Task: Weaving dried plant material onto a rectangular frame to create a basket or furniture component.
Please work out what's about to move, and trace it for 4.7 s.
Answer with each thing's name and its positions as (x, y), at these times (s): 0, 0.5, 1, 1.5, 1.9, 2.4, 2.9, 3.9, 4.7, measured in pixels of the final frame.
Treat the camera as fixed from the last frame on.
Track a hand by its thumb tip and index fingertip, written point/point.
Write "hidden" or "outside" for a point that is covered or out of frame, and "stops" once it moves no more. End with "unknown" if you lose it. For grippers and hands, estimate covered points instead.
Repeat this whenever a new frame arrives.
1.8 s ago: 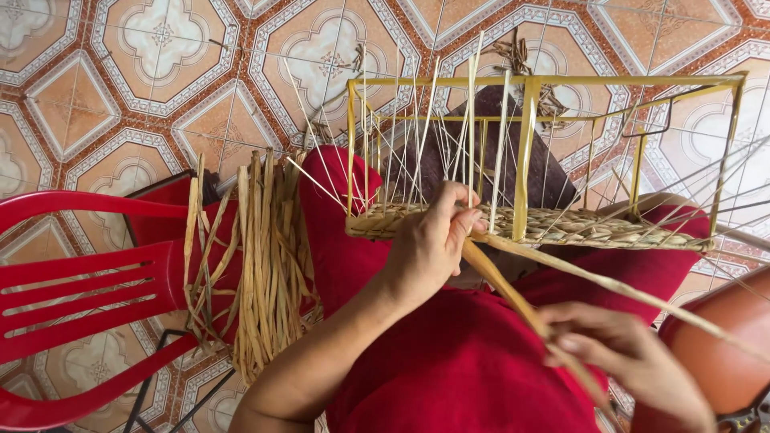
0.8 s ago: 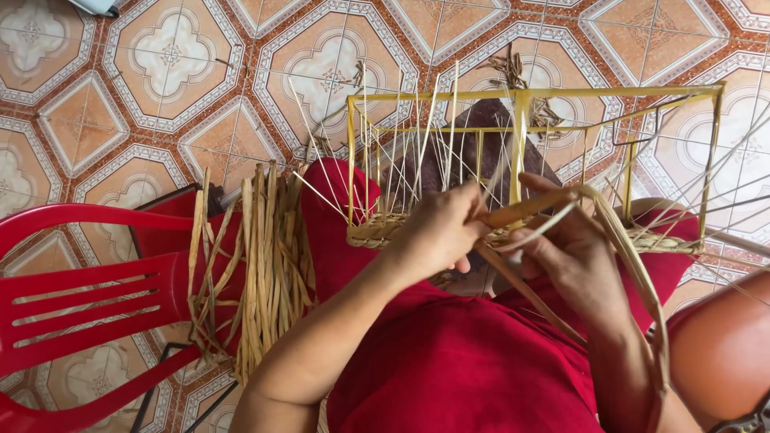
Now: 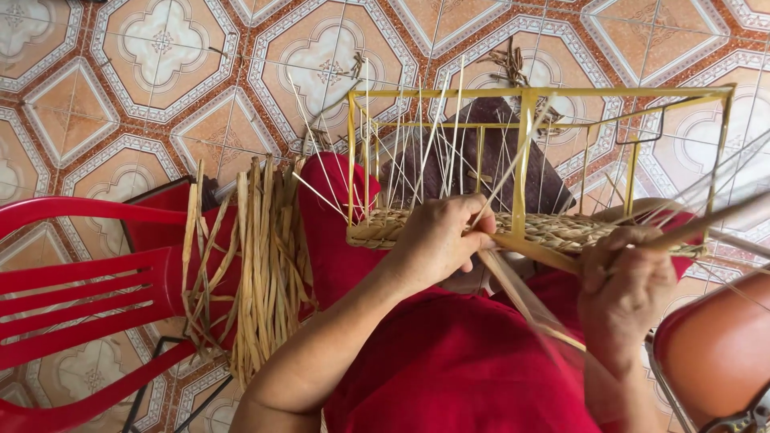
yellow wire basket frame with woven base: (529, 168) (524, 167) (521, 162) (518, 172) (520, 163) (518, 166) (526, 185) (516, 172) (519, 170)
long dried weaving strand: (577, 265) (624, 272) (600, 261) (647, 295) (593, 261) (622, 274) (657, 284) (688, 267) (691, 268)
dried weaving strand: (535, 315) (553, 314) (555, 323) (513, 298) (533, 311) (493, 286) (566, 186) (497, 115) (508, 130)
left hand: (495, 238)/(486, 231) (503, 262)/(502, 239) (500, 253)/(504, 232) (488, 242)/(494, 231) (489, 228)/(501, 221) (487, 213)/(486, 209) (511, 246)/(492, 239) (490, 222)/(487, 229) (503, 252)/(498, 215)
right hand: (643, 246)/(618, 252) (612, 276)/(585, 290) (558, 258)/(569, 241) (524, 245)/(525, 236) (602, 273)/(607, 260) (511, 310)/(519, 282) (524, 253)/(536, 224) (518, 201)/(514, 175) (540, 184)/(531, 172)

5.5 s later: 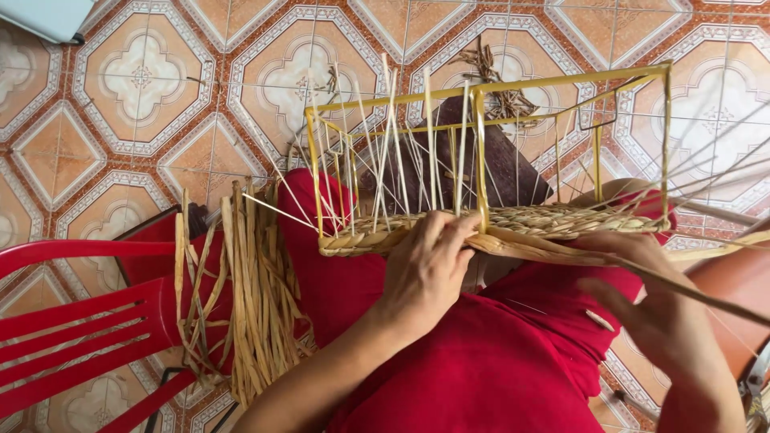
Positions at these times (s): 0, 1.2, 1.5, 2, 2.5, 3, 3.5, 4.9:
long dried weaving strand: (698, 253) (615, 245) (654, 251) (691, 268) (679, 203) (569, 258) (619, 274) (582, 269)
dried weaving strand: (638, 269) (529, 304) (574, 311) (555, 298) (581, 263) (538, 200) (645, 256) (614, 227)
left hand: (473, 247)/(476, 221) (488, 214)/(491, 214) (514, 224)/(511, 228) (516, 238)/(522, 230) (514, 241)/(505, 235) (518, 225)/(512, 224) (516, 258)/(503, 238) (239, 230)/(240, 225)
right hand: (596, 273)/(595, 242) (550, 262)/(528, 208) (637, 255)/(639, 180) (623, 307)/(579, 280) (711, 280)/(621, 271) (559, 255)/(547, 221) (597, 245)/(600, 239) (629, 291)/(613, 283)

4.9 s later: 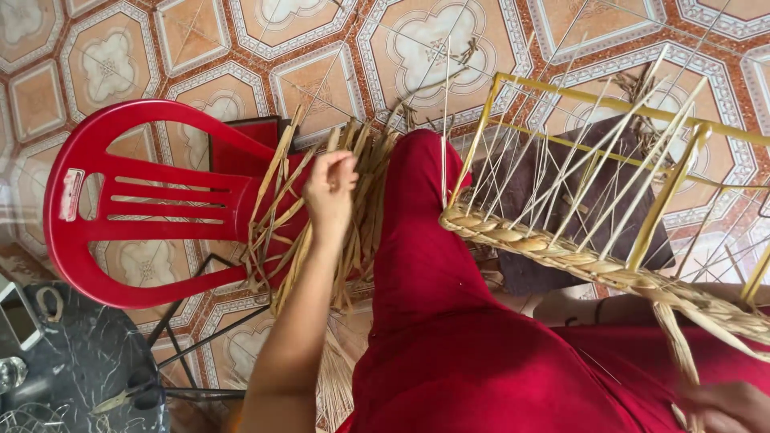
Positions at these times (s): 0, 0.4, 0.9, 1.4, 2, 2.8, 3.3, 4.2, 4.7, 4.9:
yellow wire basket frame with woven base: (650, 204) (650, 204) (650, 204) (650, 204) (650, 204) (650, 204) (644, 197) (655, 188) stops
bundle of dried plant strands: (337, 214) (337, 214) (337, 214) (337, 214) (287, 218) (284, 198) (321, 225) stops
long dried weaving strand: (680, 349) (661, 330) (661, 330) (661, 330) (661, 330) (661, 330) (711, 381) (741, 417) (704, 351) (750, 345)
dried weaving strand: (728, 325) (728, 325) (728, 325) (728, 325) (728, 325) (728, 325) (738, 338) outside (753, 338) (755, 341)
long tapered dried strand: hidden (344, 157) (282, 161) (548, 296) (541, 285) (712, 337) outside outside outside outside
left hand: (351, 162)/(353, 157) (339, 176)/(334, 171) (280, 125)/(281, 113) (349, 211)/(322, 175) (301, 220)/(275, 197) (302, 197)/(265, 167) (665, 316)/(682, 284) (655, 308)/(649, 305) (686, 272)/(685, 257) (699, 286)/(703, 271)
right hand: (698, 391)/(682, 375) (664, 371)/(655, 349) (646, 342)/(647, 302) (669, 317)/(655, 306) (659, 285)/(642, 276) unknown

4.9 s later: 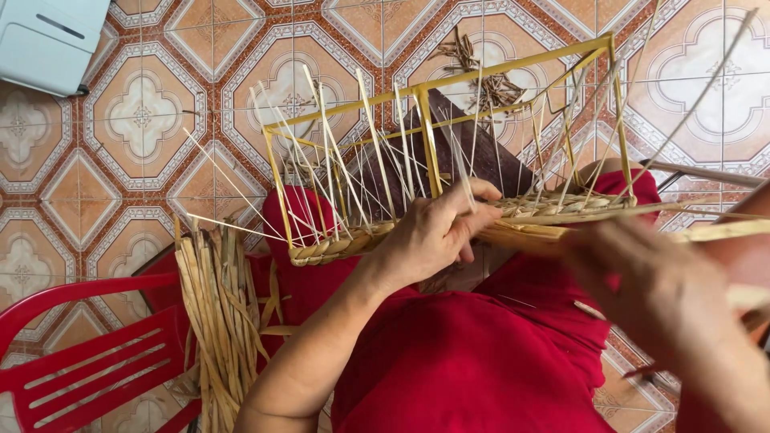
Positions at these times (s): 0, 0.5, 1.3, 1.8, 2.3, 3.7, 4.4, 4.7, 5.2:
yellow wire basket frame with woven base: (443, 150) (439, 151) (441, 154) (437, 151) (435, 158) (429, 158) (434, 152) stops
long dried weaving strand: (553, 241) (591, 311) (560, 271) (548, 274) (616, 154) (650, 104) (674, 258) (677, 259) (541, 298)
dried weaving strand: (614, 213) (630, 214) (612, 213) (601, 215) (579, 121) (524, 82) (617, 199) (613, 195) (608, 274)
long tapered dried strand: (686, 233) (697, 238) (681, 223) (658, 223) (644, 234) (570, 274) (654, 225) (639, 227) (620, 296)
left hand: (491, 216)/(491, 201) (496, 219)/(491, 210) (510, 220)/(513, 207) (503, 205)/(498, 197) (516, 213)/(505, 212) (493, 189)/(496, 193) (491, 219)/(484, 186) (513, 255)/(507, 225) (520, 221)/(525, 212)
right hand: (561, 268)/(571, 260) (520, 241)/(506, 205) (647, 214)/(633, 213) (550, 297)/(552, 247) (594, 241)/(585, 221) (571, 204)/(540, 173) (552, 200)/(569, 194) (538, 205)/(558, 202) (578, 280)/(584, 244)

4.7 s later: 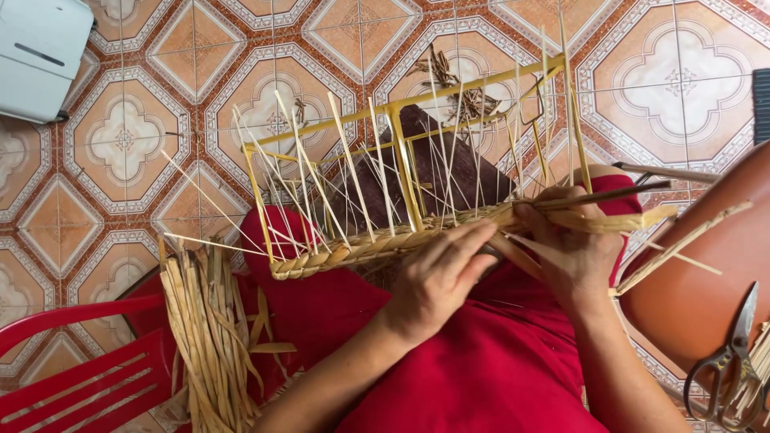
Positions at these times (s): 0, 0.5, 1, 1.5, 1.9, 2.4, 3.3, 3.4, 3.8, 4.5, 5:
yellow wire basket frame with woven base: (415, 168) (422, 170) (423, 178) (425, 181) (425, 177) (424, 177) (419, 176) stops
long dried weaving strand: (662, 255) (539, 308) (663, 248) (571, 257) (559, 275) (558, 282) (608, 210) (644, 226) (656, 263) (555, 282) (568, 290)
dried weaving strand: (596, 197) (601, 280) (574, 264) (594, 239) (609, 219) (592, 201) (563, 170) (560, 166) (566, 162) (576, 154) (617, 197)
long tapered dried strand: (614, 223) (600, 290) (585, 286) (538, 272) (610, 274) (639, 239) (588, 244) (563, 247) (570, 297) (660, 174) (684, 193)
left hand: (497, 256)/(489, 227) (502, 224)/(505, 215) (524, 250)/(518, 244) (497, 229)/(496, 227) (521, 225)/(519, 230) (526, 269)/(517, 246) (537, 226)/(524, 227) (532, 227)/(519, 220) (533, 252)/(539, 227) (531, 216)/(530, 203) (538, 216)/(546, 220)
right hand: (519, 208)/(537, 204) (560, 278)/(564, 243) (738, 314)/(675, 292) (557, 274)/(538, 272) (583, 247)/(570, 209) (663, 220)/(637, 219) (631, 239)/(628, 218) (620, 245)/(591, 238) (578, 243)/(564, 236) (638, 217)/(602, 219) (572, 237)/(571, 213)

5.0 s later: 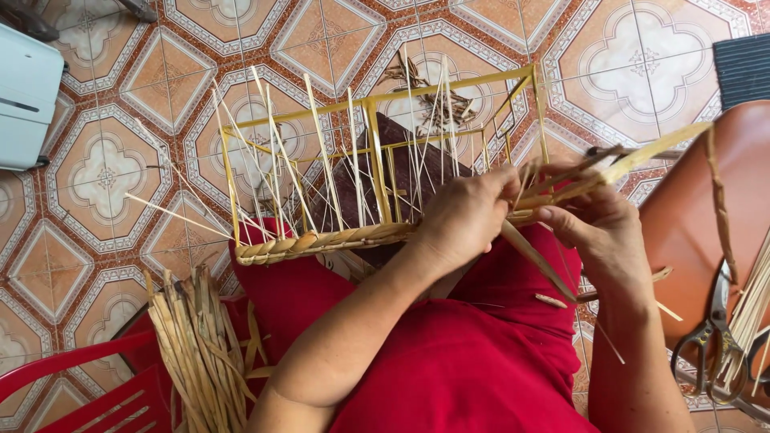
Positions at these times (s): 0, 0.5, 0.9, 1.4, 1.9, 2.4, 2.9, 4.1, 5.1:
long dried weaving strand: (541, 265) (532, 275) (524, 266) (597, 137) (591, 152) (563, 241) (593, 219) (556, 233) (599, 264)
dried weaving strand: (577, 168) (587, 187) (572, 191) hidden hidden hidden hidden hidden hidden
long tapered dried strand: (638, 156) (647, 184) (651, 195) (682, 239) (587, 248) (663, 183) (745, 213) (547, 169) (648, 210)
left hand: (506, 196)/(513, 198) (513, 223)/(497, 191) (519, 195)/(512, 192) (514, 200)/(506, 183) (525, 199)/(522, 200) (542, 216)/(531, 181) (543, 215)/(550, 192) (531, 182)/(522, 159) (405, 226)/(401, 217)
right hand: (540, 212)/(538, 190) (547, 196)/(559, 192) (536, 286)/(535, 262) (561, 208)/(555, 193) (554, 195)/(547, 171) (560, 193)/(566, 194) (589, 219)/(575, 200) (567, 187)/(560, 169) (728, 202)/(711, 198)

